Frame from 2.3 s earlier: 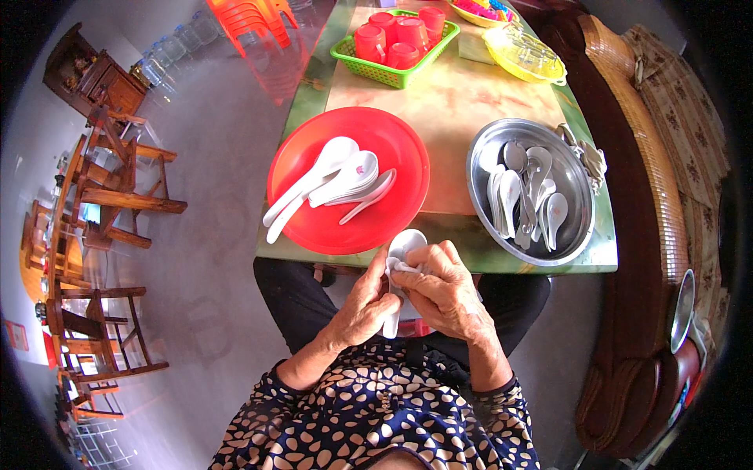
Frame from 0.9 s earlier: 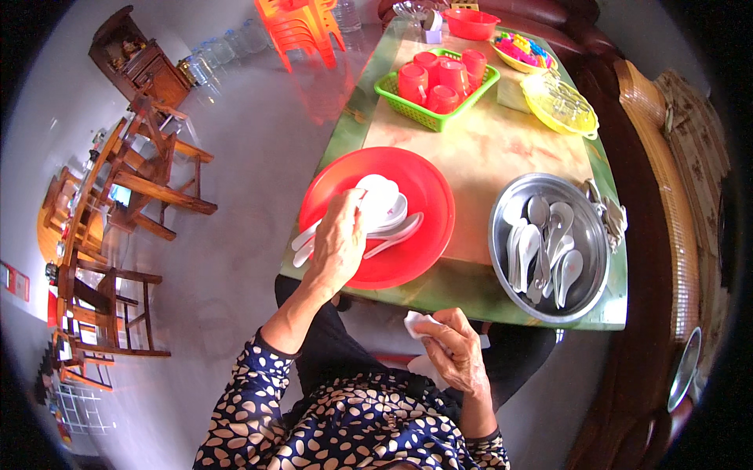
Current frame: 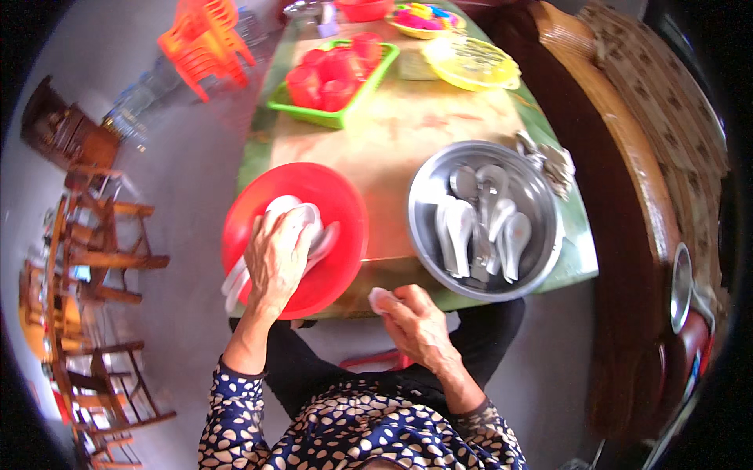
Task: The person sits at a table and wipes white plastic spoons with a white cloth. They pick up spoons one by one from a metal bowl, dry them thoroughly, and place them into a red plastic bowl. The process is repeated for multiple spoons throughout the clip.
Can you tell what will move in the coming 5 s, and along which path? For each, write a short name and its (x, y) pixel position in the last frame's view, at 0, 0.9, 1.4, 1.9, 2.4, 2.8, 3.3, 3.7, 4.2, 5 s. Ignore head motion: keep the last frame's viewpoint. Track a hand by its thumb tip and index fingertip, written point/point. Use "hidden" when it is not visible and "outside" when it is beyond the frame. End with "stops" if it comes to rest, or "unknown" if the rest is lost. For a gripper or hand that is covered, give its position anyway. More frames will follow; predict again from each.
white plastic soup spoon: (460, 228) (455, 227) (448, 215) (447, 208) (436, 235) (419, 268) (409, 287) (405, 283) (392, 284) (392, 295)
white cloth: (380, 300) (403, 314) (408, 317) (406, 325) (434, 310) (417, 315) (432, 271) (389, 308) (414, 282) (427, 279)
left hand: (308, 229)/(302, 212) (441, 253)/(424, 249) (430, 235)/(419, 228) (428, 235)/(419, 226) (424, 261)/(417, 268) (400, 306)/(411, 297) (395, 322)/(408, 304) (381, 320)/(396, 307) (381, 320)/(392, 290) (376, 324)/(387, 299)
right hand: (391, 317)/(383, 298) (409, 331)/(406, 314) (413, 332)/(410, 316) (410, 341)/(408, 328) (439, 325)/(443, 308) (418, 307)/(421, 290) (428, 285)/(426, 271) (402, 330)/(387, 310) (409, 279)/(413, 267) (417, 290)/(434, 267)

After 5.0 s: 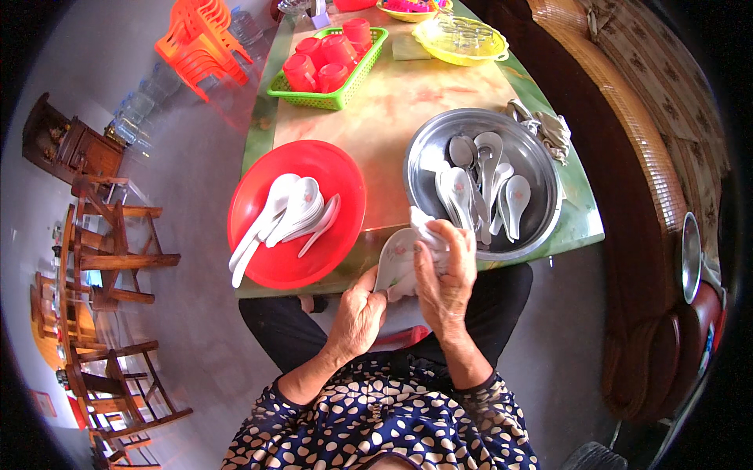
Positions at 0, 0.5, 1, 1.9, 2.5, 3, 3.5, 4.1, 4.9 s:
white plastic soup spoon: (395, 260) (391, 251) (386, 244) (386, 243) (383, 249) (385, 256) (383, 259) (385, 253) (387, 259)
white cloth: (428, 239) (393, 269) (386, 260) (383, 251) (384, 280) (422, 240) (395, 243) (372, 270) (413, 245)
left hand: (381, 290)/(392, 265) (372, 287)/(380, 261) (369, 287)/(379, 260) (369, 292)/(378, 259) (362, 270)/(381, 266) (375, 276)/(389, 274) (379, 284)/(395, 290) (375, 283)/(392, 288) (377, 279)/(387, 277)
right hand: (419, 251)/(434, 225) (389, 297)/(388, 265) (390, 278)/(385, 250) (386, 277)/(378, 255) (379, 295)/(375, 276) (416, 259)/(422, 241) (391, 274)/(389, 242) (374, 299)/(363, 270) (411, 249)/(411, 229)

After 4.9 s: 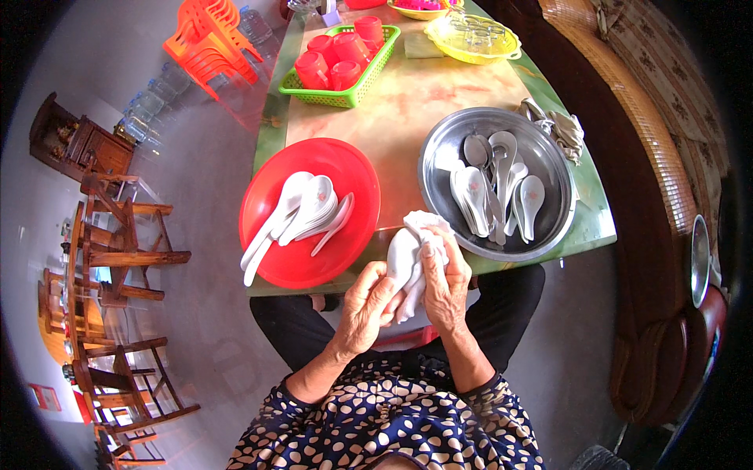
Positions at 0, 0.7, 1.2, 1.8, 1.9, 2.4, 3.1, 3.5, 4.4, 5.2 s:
white plastic soup spoon: (401, 258) (399, 260) (398, 248) (397, 260) (391, 253) (395, 268) (390, 263) (395, 250) (370, 264) (355, 267)
white cloth: (427, 244) (418, 266) (388, 282) (415, 267) (408, 276) (411, 269) (403, 251) (399, 300) (392, 332) (384, 304)
left hand: (391, 279)/(401, 277) (388, 280)/(399, 278) (358, 267)/(390, 265) (383, 281)/(395, 285) (378, 275)/(389, 284) (381, 285)/(389, 295) (381, 284)/(394, 286) (384, 279)/(392, 266) (354, 233)/(368, 242) (337, 242)/(346, 244)
right hand: (425, 249)/(425, 228) (422, 257)/(418, 236) (392, 297)/(383, 274) (420, 251)/(421, 231) (408, 271)/(416, 240) (416, 253)/(412, 234) (404, 260)/(404, 234) (394, 277)/(389, 263) (381, 318)/(382, 318) (373, 316)/(384, 301)

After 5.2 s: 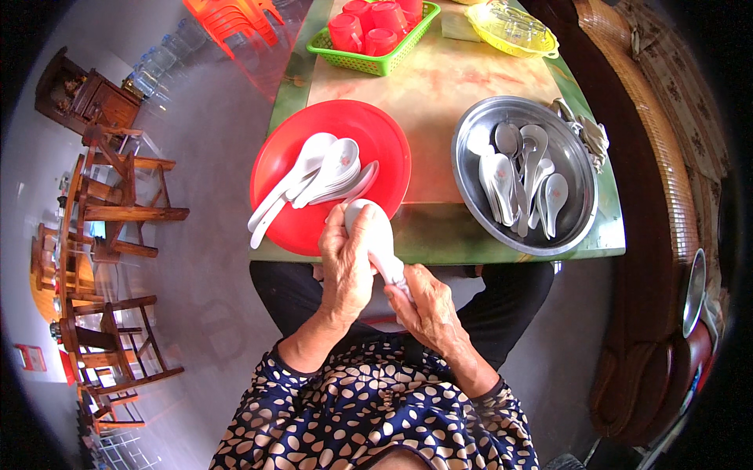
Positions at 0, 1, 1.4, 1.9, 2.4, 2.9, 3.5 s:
white plastic soup spoon: (376, 239) (397, 233) (381, 240) (382, 247) (381, 248) (364, 240) (378, 247)
white cloth: (400, 282) (412, 267) (406, 285) (409, 288) (403, 303) (418, 317) (401, 294)
left hand: (364, 209)/(371, 213) (400, 222)/(390, 205) (383, 229)/(385, 203) (372, 247)/(381, 215) (369, 240)/(381, 214) (342, 216)/(361, 195) (360, 228)/(390, 217)
right hand: (387, 293)/(399, 279) (409, 282)/(419, 271) (410, 298)/(413, 273) (401, 274)/(396, 265) (389, 286)/(381, 297) (413, 304)/(405, 304) (397, 311)/(387, 281)

